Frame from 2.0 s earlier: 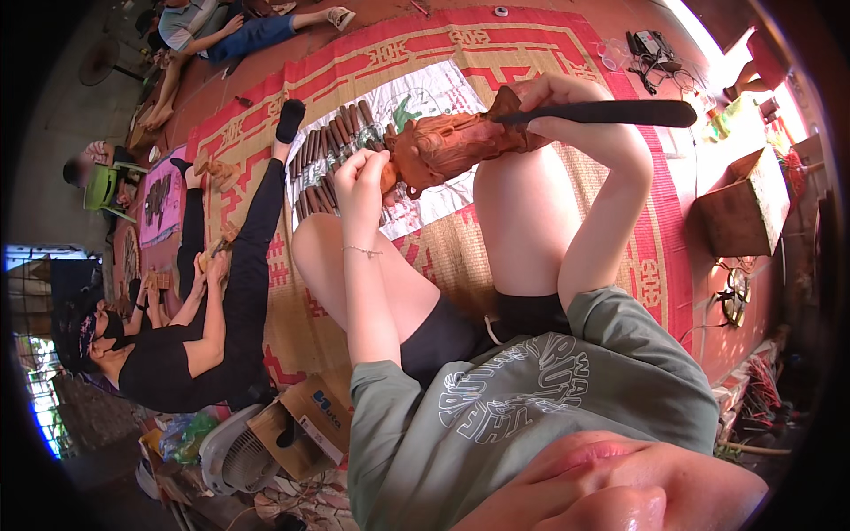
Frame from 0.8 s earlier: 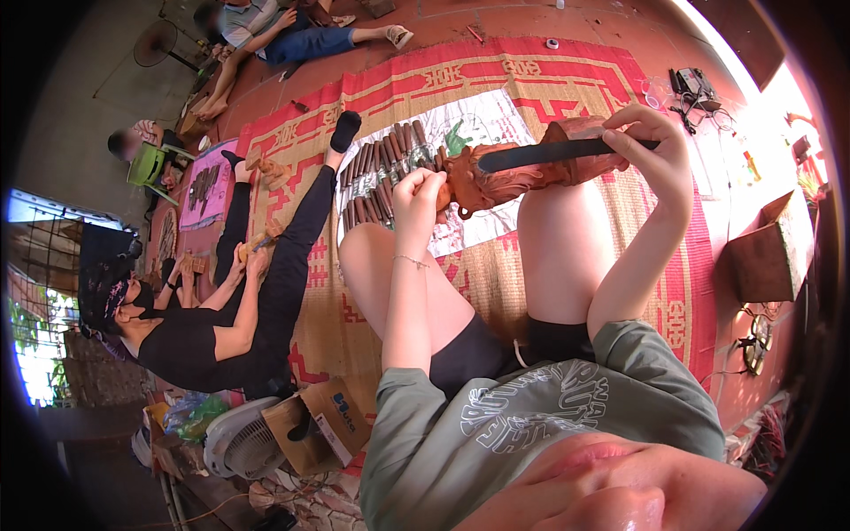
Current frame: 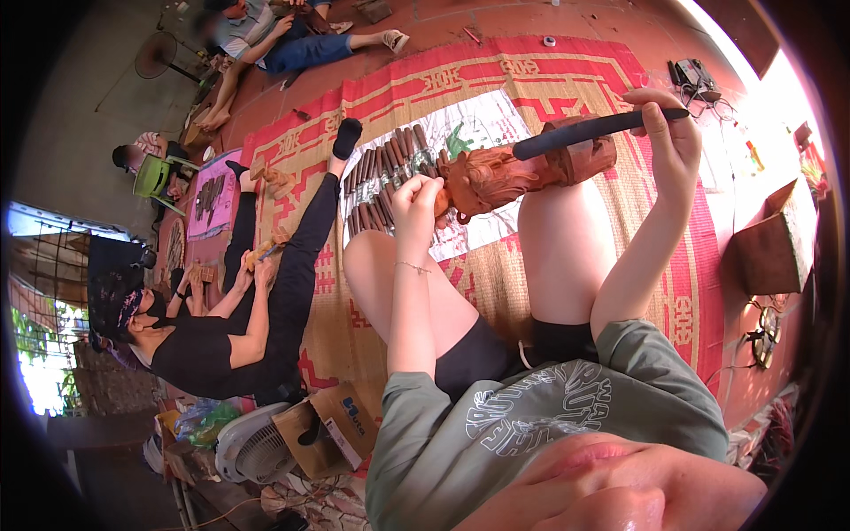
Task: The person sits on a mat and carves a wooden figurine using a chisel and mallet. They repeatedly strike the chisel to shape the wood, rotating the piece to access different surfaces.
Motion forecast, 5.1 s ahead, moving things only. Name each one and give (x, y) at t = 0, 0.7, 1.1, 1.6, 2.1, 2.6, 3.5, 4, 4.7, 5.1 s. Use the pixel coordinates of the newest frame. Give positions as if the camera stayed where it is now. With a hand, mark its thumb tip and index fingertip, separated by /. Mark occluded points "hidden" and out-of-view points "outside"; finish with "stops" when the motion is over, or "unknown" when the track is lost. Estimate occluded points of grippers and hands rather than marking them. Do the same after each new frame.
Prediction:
long dark metal carving blade: (600, 127) (565, 94) (599, 86) (603, 95) (608, 93) (623, 146) (605, 176) (606, 175) (614, 180) (608, 199)
right hand: (646, 102)/(630, 96) (528, 123)/(523, 125) (571, 88)/(552, 106) (586, 98)/(574, 98) (582, 80)/(577, 100) (564, 154)/(568, 153) (535, 169)/(539, 162) (524, 158)/(525, 160) (533, 165)/(534, 169) (522, 169)/(532, 170)

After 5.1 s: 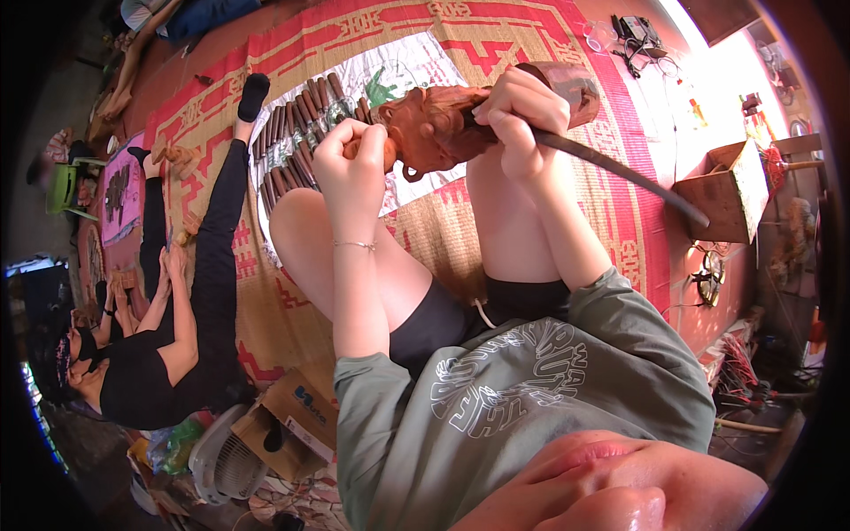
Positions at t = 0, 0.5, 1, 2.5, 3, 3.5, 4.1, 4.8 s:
carved wooden figurine: (470, 121) (473, 120) (474, 123) (458, 111) (460, 104) (457, 104) (456, 107) (457, 112)
long dark metal carving blade: (598, 158) (590, 182) (603, 168) (536, 201) (528, 204) (528, 210) (531, 207) (570, 183)
right hand: (491, 118)/(500, 119) (487, 135)/(509, 131) (498, 117)/(513, 119) (479, 138)/(508, 143) (477, 129)/(506, 140) (474, 135)/(507, 142) (479, 145)/(511, 147) (492, 122)/(512, 134)

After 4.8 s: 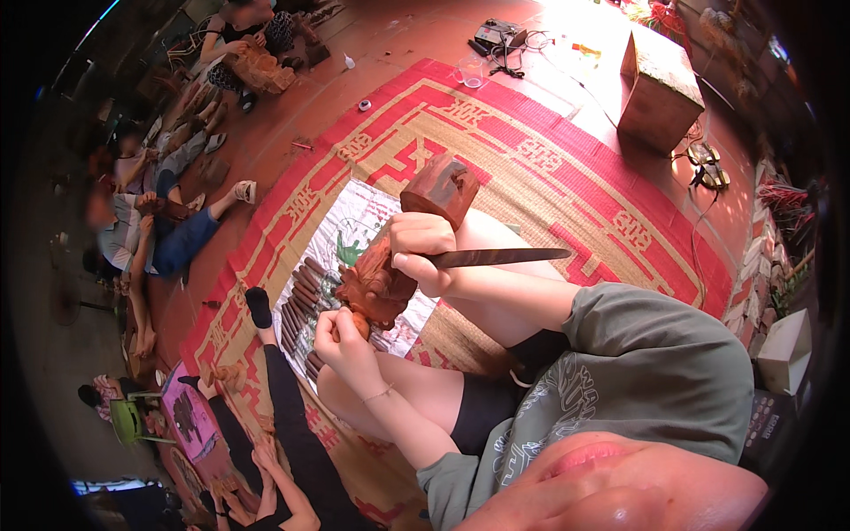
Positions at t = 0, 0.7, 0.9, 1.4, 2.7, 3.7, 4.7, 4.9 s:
carved wooden figurine: (389, 256) (388, 255) (402, 257) (396, 260) (395, 262) (398, 258) (368, 300) (360, 322)
long dark metal carving blade: (483, 258) (477, 315) (505, 248) (502, 267) (488, 265) (496, 231) (400, 194) (348, 260)
left hand: (342, 311)/(350, 327) (341, 308)/(349, 326) (344, 309)/(352, 322) (346, 307)/(355, 320) (347, 307)/(357, 320) (348, 306)/(355, 320) (341, 334)/(352, 338) (343, 359)/(356, 362)
right hand: (396, 265)/(419, 258) (396, 281)/(416, 270) (408, 277)/(426, 259) (412, 287)/(427, 260) (397, 272)/(415, 257) (407, 254)/(419, 250) (359, 247)/(366, 253) (264, 263)/(279, 270)

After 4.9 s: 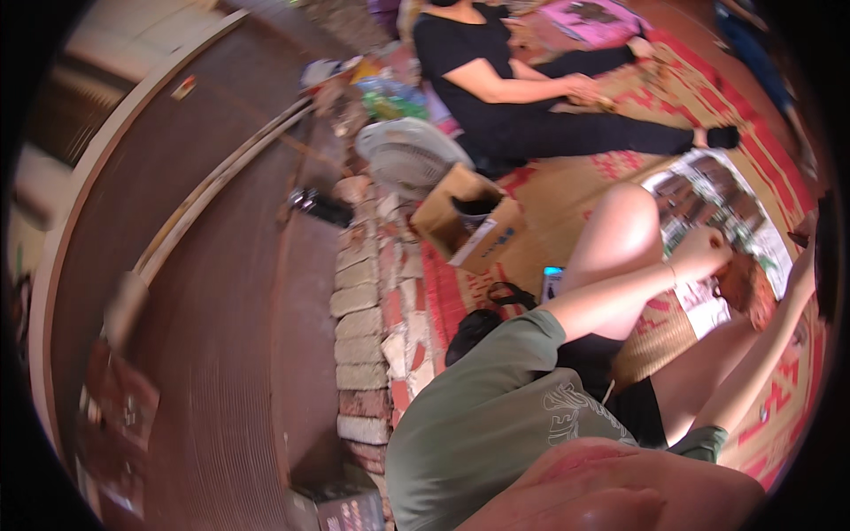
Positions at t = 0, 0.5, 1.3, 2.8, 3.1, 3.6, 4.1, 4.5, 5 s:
carved wooden figurine: (748, 288) (738, 260) (742, 277) (762, 356) (761, 350) (760, 347) (760, 345) stops
long dark metal carving blade: (794, 316) (733, 170) (798, 250) (754, 456) (759, 443) (759, 434) (762, 426) (766, 414) (775, 419)
left hand: (726, 253)/(717, 262) (700, 228)/(696, 239) (725, 247)/(719, 258) (754, 287)/(741, 293) (748, 277)/(736, 284) (742, 274)/(731, 280) stops
right hand: (809, 217)/(800, 227) (701, 154)/(703, 173) (767, 205)/(757, 205) (779, 376)/(777, 382) (773, 368)/(772, 378) (774, 362)/(772, 374) (777, 361)/(774, 367) (780, 351)/(776, 359) (782, 356)/(780, 363)

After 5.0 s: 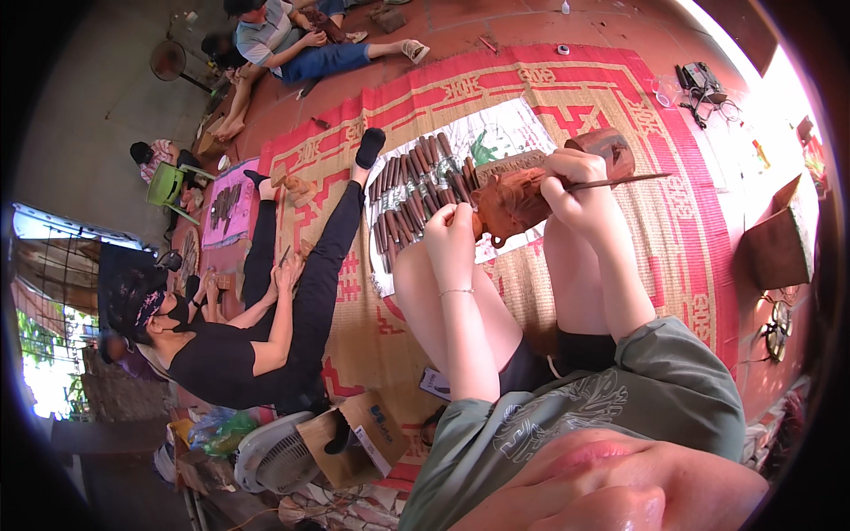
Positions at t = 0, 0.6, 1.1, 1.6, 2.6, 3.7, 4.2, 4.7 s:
carved wooden figurine: (535, 190) (525, 185) (536, 181) (545, 181) (472, 111) (420, 140) stops
long dark metal carving blade: (614, 182) (613, 85) (618, 85) (650, 99) (598, 97) (610, 157) (673, 215) (679, 170)
left hand: (462, 207)/(462, 225) (404, 213)/(407, 190) (454, 196)/(452, 158) (456, 194)/(463, 169) (452, 91)/(470, 84) (377, 128)/(396, 114) stops
right hand: (551, 178)/(558, 181) (572, 101)/(577, 122) (582, 101)/(585, 122) (619, 89)/(616, 109) (584, 78)/(573, 92) (617, 139)/(574, 135) (679, 213)/(646, 190) (677, 144)/(655, 125)

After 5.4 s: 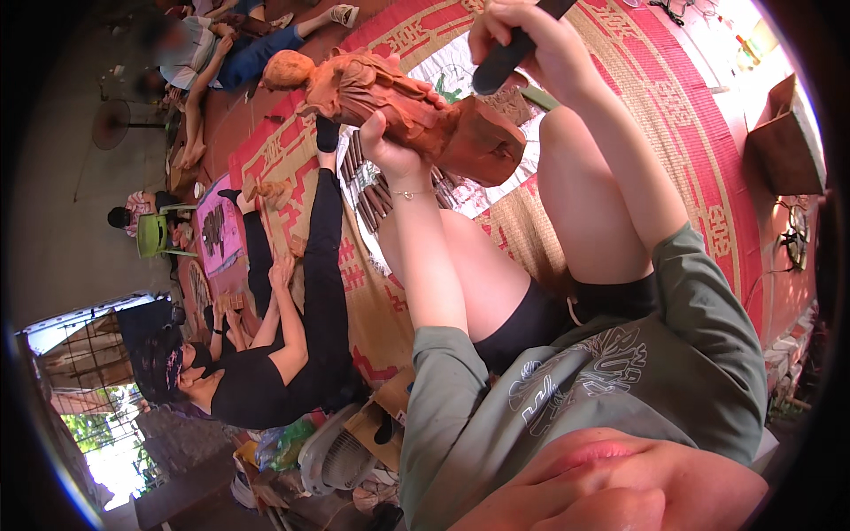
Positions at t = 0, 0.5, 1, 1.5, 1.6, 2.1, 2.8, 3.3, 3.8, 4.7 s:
carved wooden figurine: (402, 113) (421, 97) (429, 84) (427, 88) (427, 88) (428, 90) (437, 77) (444, 72) (472, 70) (452, 73)
long dark metal carving blade: (526, 40) (536, 80) (556, 62) (535, 76) (536, 77) (540, 91) (556, 77) (575, 46) (609, 13) (556, 68)
left hand: (370, 117)/(390, 59) (394, 92)/(405, 57) (399, 84)/(422, 50) (400, 84)/(427, 53) (403, 84)/(420, 50) (402, 87)/(424, 51) (421, 76)/(437, 52) (448, 51)/(433, 39) (468, 39)/(444, 34) (443, 58)/(443, 41)
right hand: (496, 5)/(504, 44) (455, 88)/(472, 70) (457, 54)/(465, 59) (450, 71)/(453, 64) (447, 73)/(452, 63) (448, 80)/(457, 69) (462, 74)/(468, 66) (483, 34)/(484, 32) (518, 5)/(527, 9) (469, 54)/(478, 54)

